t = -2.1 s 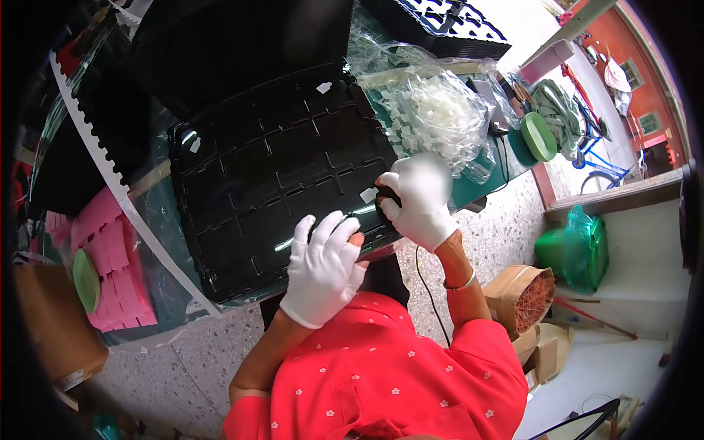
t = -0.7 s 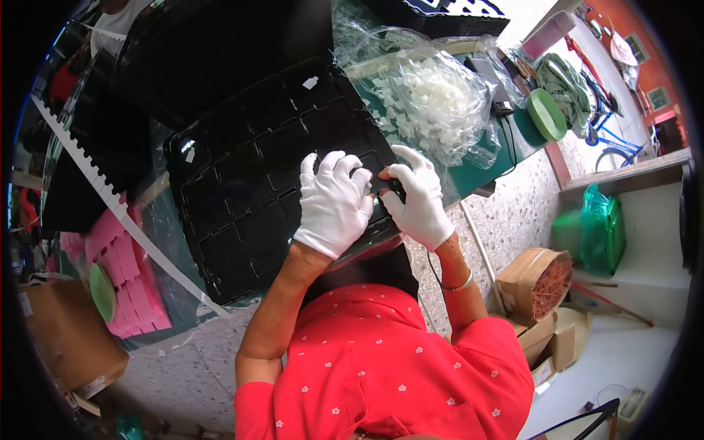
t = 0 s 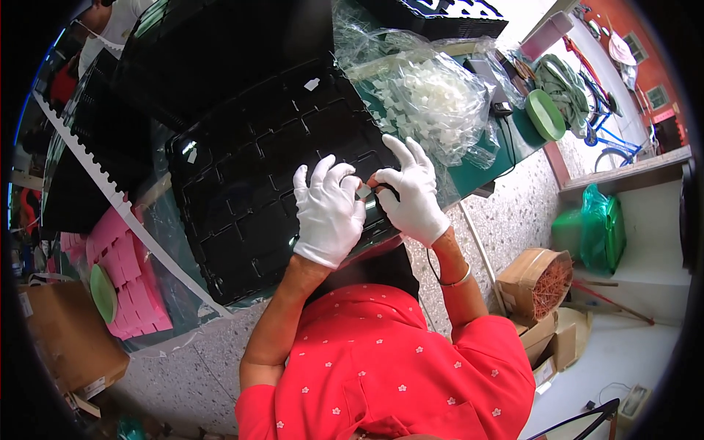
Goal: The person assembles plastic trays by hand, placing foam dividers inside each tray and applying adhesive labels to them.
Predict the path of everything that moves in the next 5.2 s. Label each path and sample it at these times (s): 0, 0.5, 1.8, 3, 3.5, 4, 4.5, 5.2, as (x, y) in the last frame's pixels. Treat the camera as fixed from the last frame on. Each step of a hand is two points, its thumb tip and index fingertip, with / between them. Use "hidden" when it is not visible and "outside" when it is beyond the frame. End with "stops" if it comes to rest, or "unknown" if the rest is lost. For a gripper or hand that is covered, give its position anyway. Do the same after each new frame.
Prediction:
left hand: (359, 200)/(354, 185) (380, 232)/(373, 206) (352, 219)/(344, 198) (333, 121)/(313, 88) (332, 123)/(321, 97) (332, 123)/(318, 101) (334, 123)/(321, 99) (320, 101)/(312, 83)
right hand: (383, 190)/(374, 183) (381, 190)/(373, 185) (420, 87)/(423, 81) (329, 89)/(321, 82) (329, 93)/(326, 90) (326, 87)/(324, 79) (331, 91)/(329, 86) (338, 86)/(332, 83)

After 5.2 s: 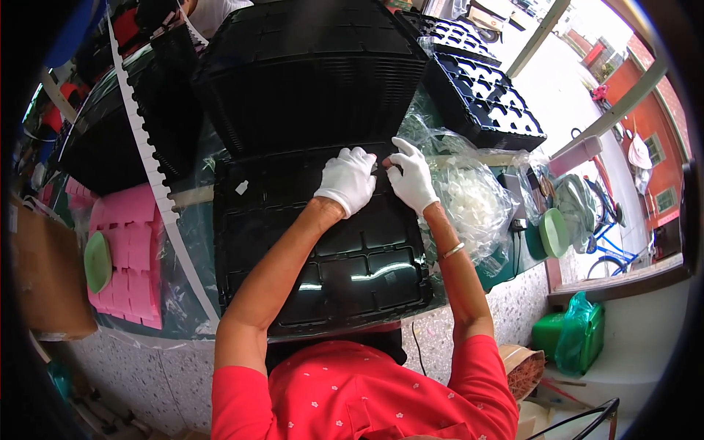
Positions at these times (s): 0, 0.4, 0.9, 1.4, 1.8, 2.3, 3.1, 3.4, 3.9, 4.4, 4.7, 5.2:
left hand: (371, 179)/(369, 159) (372, 170)/(369, 161) (368, 189)/(368, 171) (377, 208)/(371, 183) (376, 208)/(369, 180) (381, 206)/(371, 176) (383, 205)/(371, 175) (387, 211)/(379, 182) (344, 250)/(335, 211) (250, 233)/(240, 207) (245, 224)/(236, 202) (267, 215)/(256, 189)
right hand: (389, 170)/(385, 164) (387, 176)/(383, 168) (381, 166)/(376, 162) (379, 164)/(377, 161) (376, 164)/(375, 163) (381, 161)/(380, 160) (385, 164)/(379, 161) (386, 163)/(381, 162) (371, 167)/(370, 165) (440, 167)/(441, 162) (286, 185)/(283, 178) (273, 176)/(271, 177)

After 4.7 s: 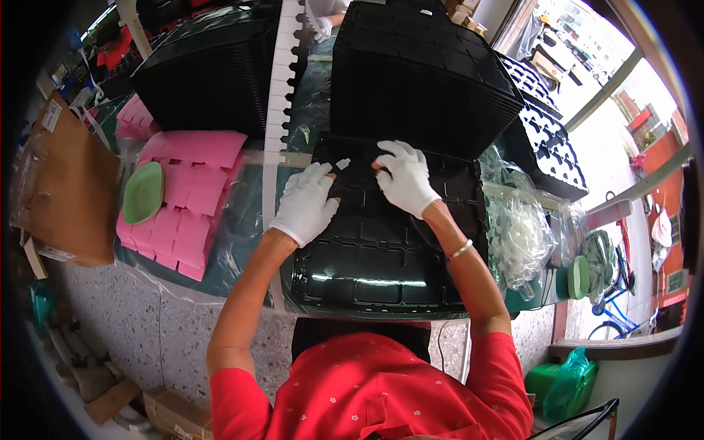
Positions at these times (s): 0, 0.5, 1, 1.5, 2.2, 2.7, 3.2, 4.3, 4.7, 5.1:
small white adhesive backing paper: (343, 164) (346, 168) (348, 171) (365, 162) hidden hidden hidden hidden hidden hidden
pink slotted foam sheet: (181, 197) (181, 197) (181, 197) (181, 197) (181, 197) (181, 197) (181, 197) (157, 200) (266, 193) (400, 247)
left hand: (333, 199)/(329, 176) (356, 197)/(349, 170) (350, 207)/(344, 177) (337, 198)/(328, 173) (297, 239)/(289, 220) (217, 261)/(207, 247) (170, 222)/(161, 210) (148, 215)/(145, 205) (188, 231)/(201, 208) (322, 218)/(323, 203)
right hand: (380, 174)/(377, 168) (362, 164)/(358, 164) (354, 164)/(356, 163) (374, 159)/(376, 160) (498, 242)/(502, 233) (340, 290)/(314, 275) (235, 198)/(235, 193) (198, 169)/(203, 170) (356, 196)/(359, 198) (476, 243)/(467, 244)

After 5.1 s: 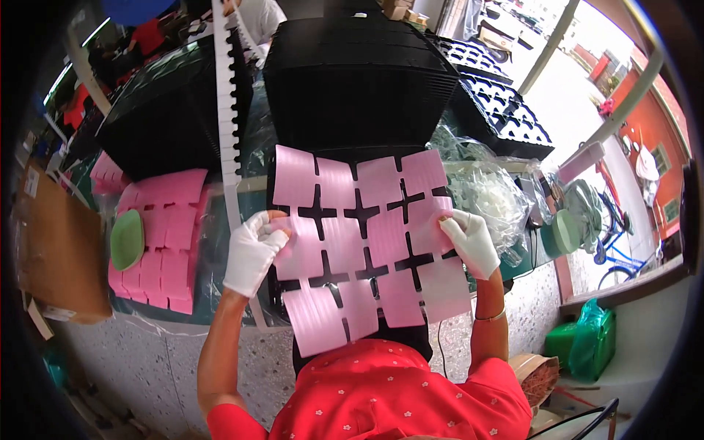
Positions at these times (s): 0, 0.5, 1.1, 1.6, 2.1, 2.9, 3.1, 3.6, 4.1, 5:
pink slotted foam sheet: (365, 242) (367, 218) (365, 222) stops
left hand: (284, 231)/(284, 217) (289, 208)/(282, 196) (287, 214)/(275, 196) (286, 214)/(276, 196) (285, 213)/(276, 196) (279, 209)/(268, 192) (278, 205)/(268, 189) (276, 208)/(266, 192) (279, 210)/(269, 195) (280, 212)/(270, 197)
right hand: (441, 221)/(433, 224) (430, 202)/(436, 210) (428, 213)/(439, 219) (428, 212)/(438, 218) (429, 210)/(437, 214) (455, 216)/(461, 209) (464, 237)/(464, 224) (465, 261)/(462, 248) (452, 251)/(453, 231) (429, 241)/(441, 217)

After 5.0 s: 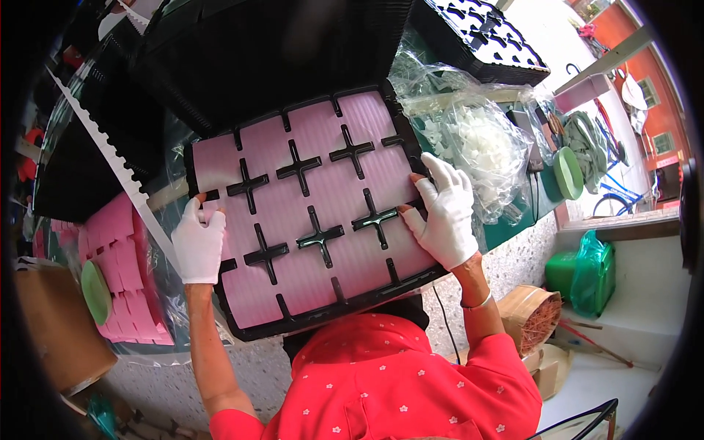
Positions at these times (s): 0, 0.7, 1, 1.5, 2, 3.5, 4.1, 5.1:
left hand: (217, 213)/(204, 196) (217, 213)/(204, 197) (217, 214)/(204, 197) (216, 214)/(204, 195) (217, 214)/(205, 195) (222, 215)/(209, 198) (228, 217)/(195, 192) (288, 187)/(242, 171)
right hand: (405, 211)/(416, 178) (403, 184)/(417, 174) (409, 178)/(416, 172) (395, 184)/(417, 170) (401, 175)/(411, 175) (353, 147)/(359, 121) (360, 146)/(360, 116) (364, 146)/(363, 116)

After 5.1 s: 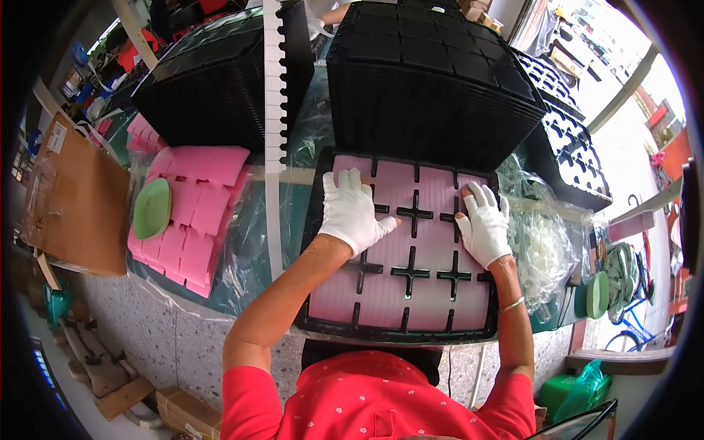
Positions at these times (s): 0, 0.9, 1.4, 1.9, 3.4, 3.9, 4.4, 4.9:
left hand: (391, 223)/(357, 191) (302, 303)/(305, 286) (333, 299)/(327, 281) (332, 307)/(324, 293) (383, 221)/(359, 179) (280, 279)/(278, 257) (312, 324)/(316, 301) (331, 339)/(330, 319)
right hand: (459, 217)/(466, 193) (422, 295)/(422, 263) (407, 308)/(409, 277) unknown

